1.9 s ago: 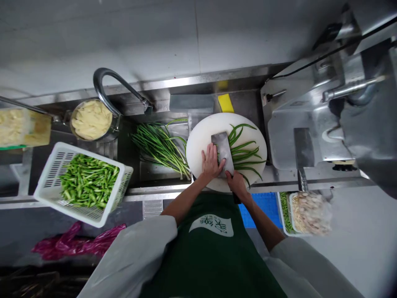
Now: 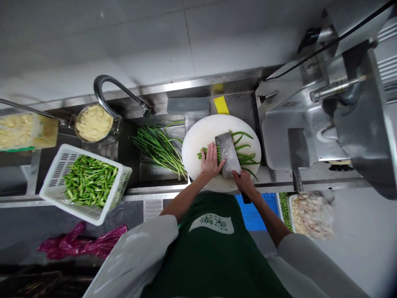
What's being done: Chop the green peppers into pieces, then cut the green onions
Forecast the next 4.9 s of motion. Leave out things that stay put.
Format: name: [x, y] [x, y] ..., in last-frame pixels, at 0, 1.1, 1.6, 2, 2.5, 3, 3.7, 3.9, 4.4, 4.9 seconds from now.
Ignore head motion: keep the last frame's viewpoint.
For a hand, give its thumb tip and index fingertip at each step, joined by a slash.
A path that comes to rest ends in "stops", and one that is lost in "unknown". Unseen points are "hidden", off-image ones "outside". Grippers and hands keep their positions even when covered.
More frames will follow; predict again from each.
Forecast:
steel cleaver with black handle: [228, 156] [240, 154] [260, 165] [239, 159] [234, 157] [229, 153] [246, 156] [259, 158] [244, 157] [240, 156]
large bunch of green peppers: [233, 156] [223, 156] [224, 159] [224, 159] [223, 158] [224, 158] [222, 159] stops
left hand: [224, 159]/[217, 146] [217, 159]/[214, 148] [224, 146]/[227, 140] [231, 160]/[225, 145] [231, 159]/[224, 144] [231, 159]/[224, 145] [230, 162]/[226, 146] [233, 173]/[232, 154] [235, 161]/[229, 146] [236, 161]/[229, 146]
right hand: [233, 171]/[236, 174] [241, 169]/[241, 172] [259, 180]/[258, 186] [240, 172]/[243, 175] [236, 173]/[241, 176] [229, 169]/[234, 173] [250, 172]/[250, 174] [258, 172]/[255, 176] [247, 172]/[249, 174] [244, 172]/[248, 175]

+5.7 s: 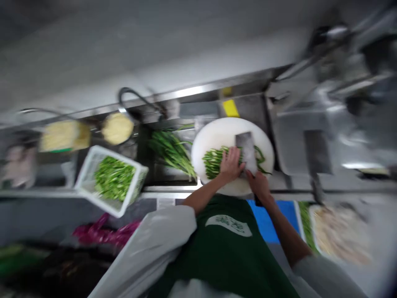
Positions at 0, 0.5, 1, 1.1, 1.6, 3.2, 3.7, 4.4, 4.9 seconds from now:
steel cleaver with black handle: [247, 155] [285, 156] [284, 165] [284, 167] [263, 161] hidden [286, 167] [262, 158] [259, 151]
left hand: [248, 164]/[242, 151] [241, 171]/[235, 152] [251, 168]/[252, 149] [243, 155]/[240, 140] [252, 161]/[247, 146] [244, 152]/[241, 144] [256, 164]/[256, 147] [257, 164]/[252, 148] [253, 165]/[251, 151]
right hand: [250, 173]/[253, 176] [281, 177]/[283, 184] unknown

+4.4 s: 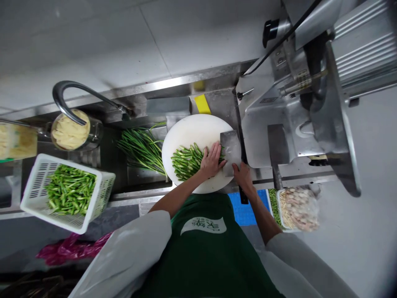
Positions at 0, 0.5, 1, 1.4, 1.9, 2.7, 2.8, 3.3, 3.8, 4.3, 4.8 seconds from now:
steel cleaver with black handle: [231, 154] [228, 148] [251, 159] [239, 156] [232, 145] [236, 160] [229, 161] [215, 156] [221, 155] [95, 174] [101, 166]
large bunch of green peppers: [195, 161] [192, 161] [198, 160] [193, 161] [191, 162] [204, 158] [203, 157] [202, 150] [210, 146] [126, 162] [192, 149]
left hand: [225, 161]/[221, 145] [221, 162]/[219, 148] [223, 155]/[225, 148] [229, 165]/[228, 150] [228, 165]/[227, 150] [203, 178]/[190, 160] [212, 176]/[199, 158] [221, 166]/[217, 155] [223, 168]/[221, 155] [98, 186]/[85, 178] [44, 207]/[44, 202]
right hand: [234, 165]/[236, 166] [231, 159]/[233, 162] [251, 168]/[250, 173] [241, 167]/[242, 169] [234, 156]/[236, 159] [242, 169]/[244, 172] [234, 170]/[235, 173] [221, 173]/[219, 172] [220, 175]/[219, 172] [110, 191]/[115, 187] [111, 174]/[118, 176]

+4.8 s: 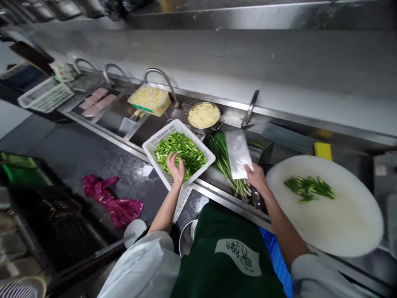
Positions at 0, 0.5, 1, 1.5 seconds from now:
steel cleaver with black handle: [239, 156] outside outside [368, 220]
left hand: [182, 159]/[181, 155] [306, 267]/[316, 278] [317, 261]/[325, 271] [318, 213]/[314, 185]
right hand: [245, 166]/[246, 171] outside outside [373, 234]/[381, 246]

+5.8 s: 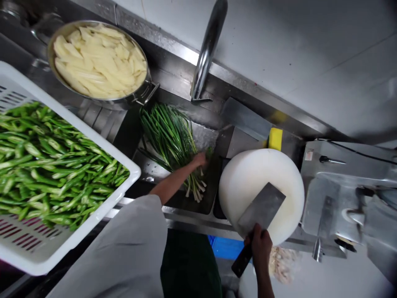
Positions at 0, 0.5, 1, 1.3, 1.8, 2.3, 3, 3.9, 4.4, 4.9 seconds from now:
steel cleaver with black handle: [261, 212] [268, 212] [292, 211] [292, 210] [290, 209] [289, 207] [295, 215] stops
small handful of green peppers: [208, 155] [206, 156] [259, 197] [279, 204] [269, 191] [271, 201] [283, 208] [281, 200] [280, 195] [277, 197]
left hand: [212, 164]/[208, 165] [210, 164]/[207, 168] [261, 201]/[262, 199] [281, 205]/[275, 203] [269, 191]/[264, 195] [274, 203]/[272, 195] [270, 210]/[282, 207] [276, 199]/[278, 184] [278, 203]/[272, 197] [271, 190]/[276, 178]
right hand: [256, 220]/[256, 234] [263, 227]/[265, 237] [296, 226]/[292, 227] [296, 225]/[291, 224] [294, 223]/[289, 223] [297, 224]/[287, 221] [301, 229]/[294, 228] [298, 226]/[293, 226] [299, 227]/[294, 227] [301, 228]/[295, 227]

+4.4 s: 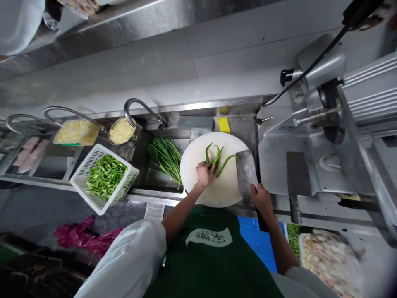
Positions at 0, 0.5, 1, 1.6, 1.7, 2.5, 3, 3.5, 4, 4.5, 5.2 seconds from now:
steel cleaver with black handle: [246, 174] [246, 173] [250, 172] [250, 173] [251, 173] [215, 170] [207, 166] [217, 162] [213, 163] [223, 158] [222, 164]
small handful of green peppers: [216, 161] [215, 163] [218, 162] [212, 167] [214, 165] [219, 165] [218, 163] [213, 163] [220, 163] [209, 167] [213, 167]
left hand: [214, 166]/[213, 165] [203, 158]/[208, 150] [220, 174]/[215, 163] [204, 176]/[199, 166] [205, 171]/[200, 162] [209, 173]/[199, 162] [209, 173]/[199, 162] [211, 172]/[203, 161] [213, 171]/[204, 160] [206, 173]/[199, 162] [218, 172]/[209, 160]
right hand: [251, 185]/[253, 189] [251, 185]/[253, 188] [255, 185]/[258, 188] [256, 185]/[258, 187] [256, 185]/[258, 188] [222, 177]/[225, 178] [212, 174]/[216, 176] [224, 170]/[228, 170] [218, 172]/[223, 173] [228, 166]/[231, 170] [226, 172]/[232, 173]

